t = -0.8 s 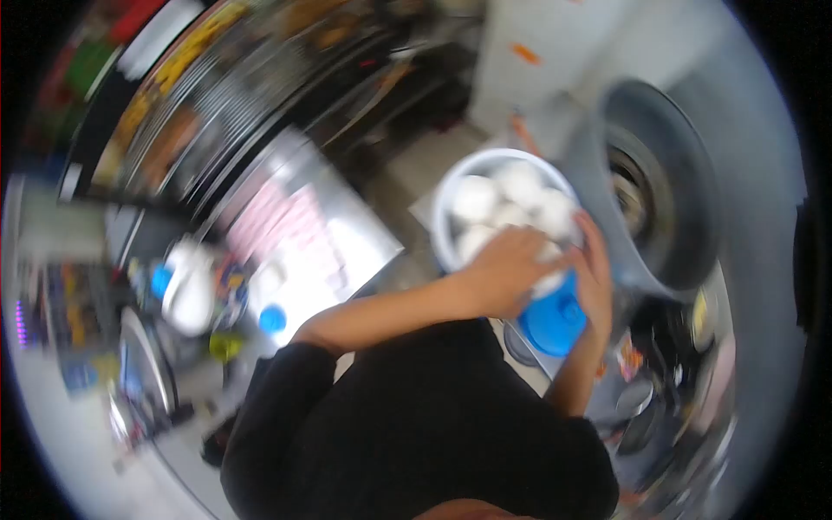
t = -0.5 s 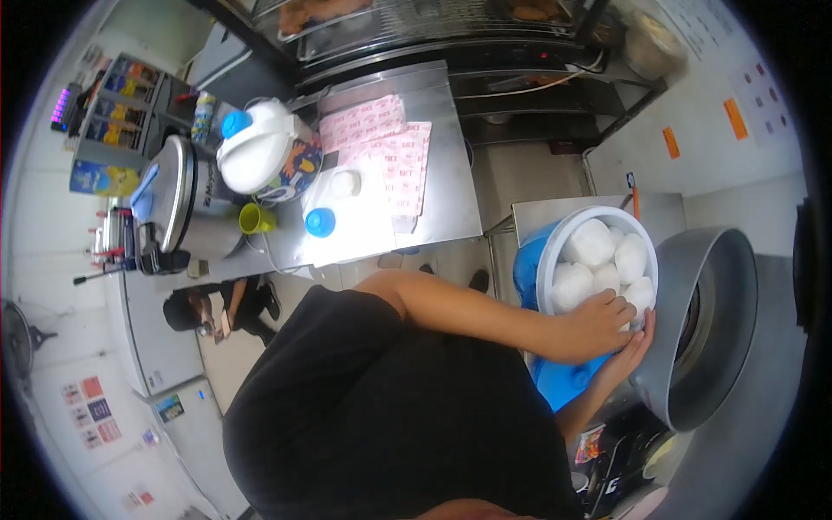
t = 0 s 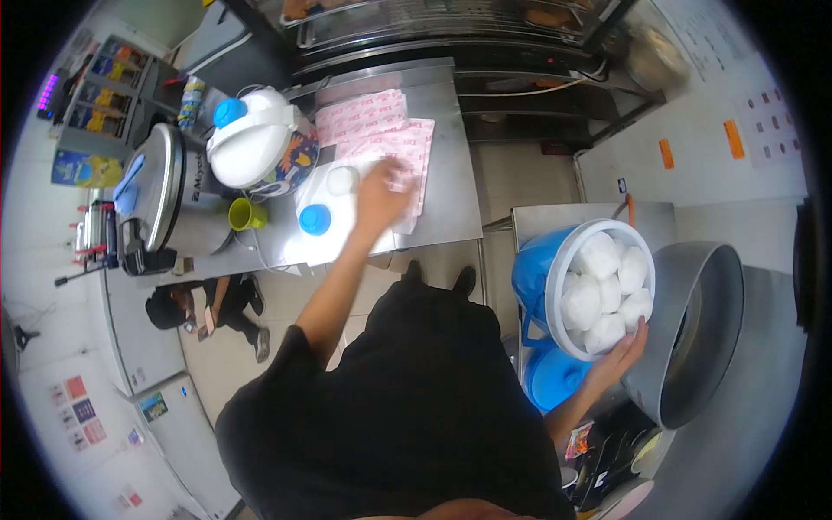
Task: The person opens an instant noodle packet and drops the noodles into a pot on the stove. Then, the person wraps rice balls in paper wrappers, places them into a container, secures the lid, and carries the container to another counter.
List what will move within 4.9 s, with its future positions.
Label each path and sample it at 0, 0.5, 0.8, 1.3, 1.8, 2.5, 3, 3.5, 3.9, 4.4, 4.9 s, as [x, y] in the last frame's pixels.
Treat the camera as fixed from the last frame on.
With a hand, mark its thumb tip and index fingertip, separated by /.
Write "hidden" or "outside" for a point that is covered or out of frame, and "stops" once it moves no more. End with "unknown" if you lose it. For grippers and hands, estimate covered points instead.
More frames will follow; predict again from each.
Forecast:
blue bucket container with white rim: [582, 286] [582, 286] [582, 286] [582, 286] [582, 286] [585, 289] [587, 291] [573, 284] [540, 288] [408, 322] [235, 289]
round blue lid with knob: [559, 377] [559, 377] [559, 377] [567, 390] [641, 369] [615, 273] [367, 178] [327, 238] [323, 231] [263, 286] [235, 416]
paper-wrapped white rice ball: [342, 181] [339, 170] [499, 180] [626, 302] hidden hidden [617, 288] hidden hidden hidden [97, 179]
left hand: [415, 180]/[403, 170] [358, 181]/[328, 160] [506, 210]/[517, 159] [624, 329]/[657, 305] [634, 228]/[636, 225] [591, 216]/[591, 202] [375, 176]/[401, 173] [294, 210]/[326, 195] [305, 203]/[334, 183] [223, 276]/[242, 240] [211, 419]/[214, 402]
right hand: [632, 334]/[643, 318] [622, 368]/[632, 365] [570, 376]/[588, 381] [569, 397]/[584, 397] [652, 398]/[671, 378] [680, 378]/[702, 366] [589, 361]/[576, 349] [658, 309]/[650, 316] [606, 293]/[607, 325] [457, 354]/[495, 381] unknown

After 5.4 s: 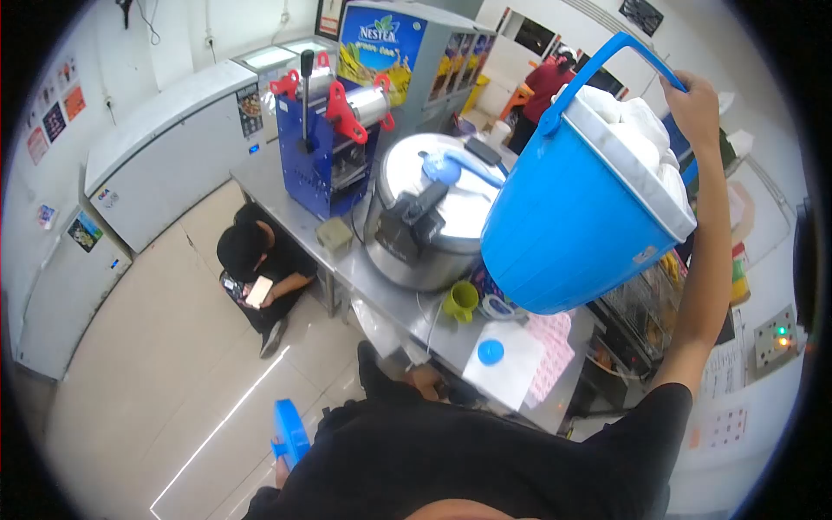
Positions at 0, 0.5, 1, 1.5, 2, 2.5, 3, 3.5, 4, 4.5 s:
blue bucket container with white rim: [581, 208] [547, 106] [514, 108] [493, 140] [489, 153] [495, 142] [490, 151] stops
round blue lid with knob: [290, 433] [305, 356] [314, 337] [317, 325] [323, 318] [305, 310] [379, 147] [511, 92] [506, 126] [509, 126]
paper-wrapped white rice ball: [641, 126] [577, 55] [530, 73] [504, 112] [504, 129] [504, 129] [504, 129] hidden hidden hidden
left hand: [287, 409]/[302, 417] [320, 322]/[327, 339] [335, 290]/[334, 312] [339, 275]/[331, 299] [340, 276]/[327, 301] [332, 273]/[315, 298] [344, 84]/[308, 100] [465, 54]/[466, 69] [426, 98]/[413, 99] [421, 136]/[415, 124]
right hand: [662, 71]/[671, 79] [589, 25]/[598, 30] [541, 55]/[545, 54] [515, 99]/[518, 98] [513, 119]/[517, 119] [500, 139]/[500, 140] [507, 116]/[503, 94] [519, 76]/[520, 70] [502, 113]/[506, 109] [501, 132]/[513, 116]

